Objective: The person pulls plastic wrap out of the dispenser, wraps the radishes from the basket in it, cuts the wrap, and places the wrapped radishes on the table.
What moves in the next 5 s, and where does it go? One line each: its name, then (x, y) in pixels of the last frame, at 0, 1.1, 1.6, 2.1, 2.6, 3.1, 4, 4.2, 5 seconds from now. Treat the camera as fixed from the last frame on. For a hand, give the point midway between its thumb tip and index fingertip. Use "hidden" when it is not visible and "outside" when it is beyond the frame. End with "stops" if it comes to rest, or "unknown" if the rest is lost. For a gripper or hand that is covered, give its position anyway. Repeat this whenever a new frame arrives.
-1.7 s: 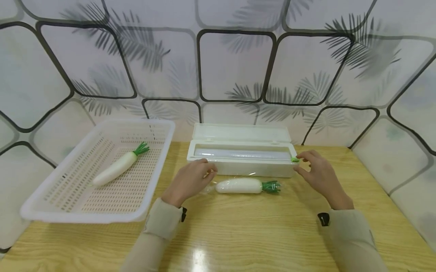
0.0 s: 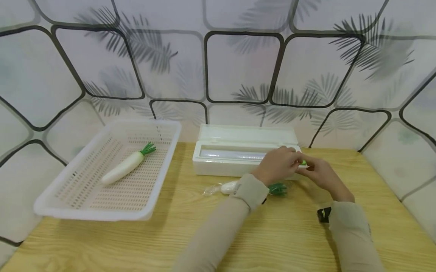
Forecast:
left hand: (299, 163) (304, 164) (303, 164) (302, 165) (301, 168) (298, 162) (249, 162) (245, 160) (207, 159)

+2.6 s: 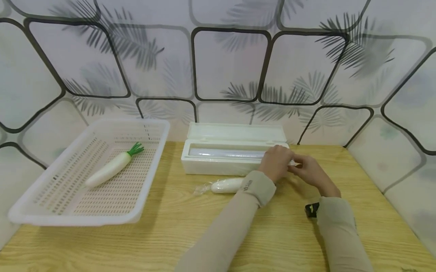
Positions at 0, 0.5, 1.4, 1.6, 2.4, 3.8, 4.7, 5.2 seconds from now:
clear plastic wrap sheet: (225, 181) (225, 181) (225, 181) (225, 181) (225, 181) (225, 181) (230, 172) (230, 170)
left hand: (290, 165) (287, 159) (239, 160) (235, 158) (197, 159) (189, 157) (196, 158) (198, 159)

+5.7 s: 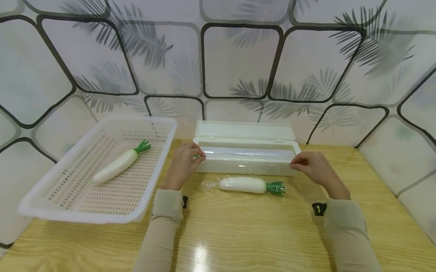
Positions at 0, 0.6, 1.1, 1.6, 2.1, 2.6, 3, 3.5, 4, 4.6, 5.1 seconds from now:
clear plastic wrap sheet: (247, 175) (248, 175) (247, 177) (248, 179) (247, 183) (247, 185) (247, 185) (248, 186) (248, 185) (249, 181) (251, 182)
left hand: (205, 159) (206, 159) (207, 162) (206, 169) (205, 179) (207, 192) (205, 193) (213, 180) stops
right hand: (291, 166) (292, 166) (293, 168) (296, 174) (298, 182) (290, 194) (294, 191) (286, 185) (281, 189) (286, 183) (287, 185)

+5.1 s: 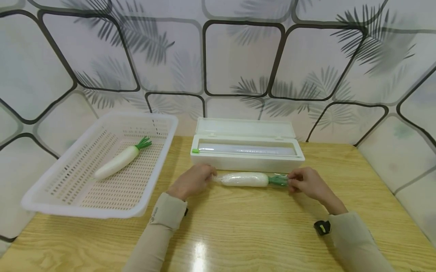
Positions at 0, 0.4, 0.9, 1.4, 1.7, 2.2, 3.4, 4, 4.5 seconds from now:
white radish with green leaves: (251, 179) (250, 184) (251, 184) (251, 184) (251, 182) (251, 182) (290, 185) (313, 179) (317, 174)
clear plastic wrap sheet: (251, 179) (250, 183) (251, 184) (251, 184) (251, 182) (251, 182) (290, 185) (313, 179) (317, 175)
left hand: (213, 178) (213, 177) (217, 177) (217, 175) (216, 170) (224, 183) (268, 196) (300, 206) (317, 200)
right hand: (287, 182) (286, 182) (287, 183) (286, 182) (286, 183) (285, 182) (311, 165) (322, 156) (320, 153)

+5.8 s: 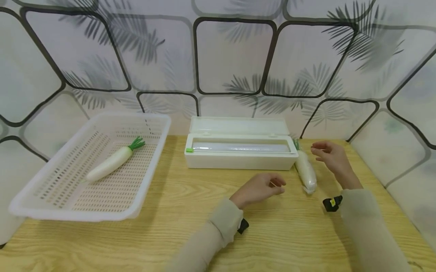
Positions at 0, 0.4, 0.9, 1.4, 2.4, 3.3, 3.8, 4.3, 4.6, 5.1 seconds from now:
left hand: (285, 187) (256, 174) (223, 160) (206, 152) (203, 153) (206, 150) (205, 145) (205, 147) (204, 142) (203, 139)
right hand: (311, 146) (305, 146) (294, 151) (286, 151) (283, 152) (284, 143) (284, 143) (280, 147) (279, 148) (278, 151)

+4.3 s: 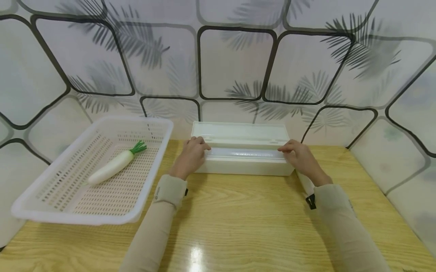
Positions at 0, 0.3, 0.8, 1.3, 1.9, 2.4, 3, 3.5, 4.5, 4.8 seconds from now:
clear plastic wrap sheet: (244, 154) (243, 153) (243, 153) (243, 148) (243, 145) (244, 144) (242, 142) (242, 139) (245, 131) (246, 127)
left hand: (207, 151) (206, 146) (205, 143) (205, 141) (202, 138) (202, 137) (200, 128) (199, 120) (197, 101) (195, 93)
right hand: (281, 152) (280, 153) (278, 156) (281, 147) (285, 138) (288, 135) (290, 131) (294, 125) (308, 105) (313, 96)

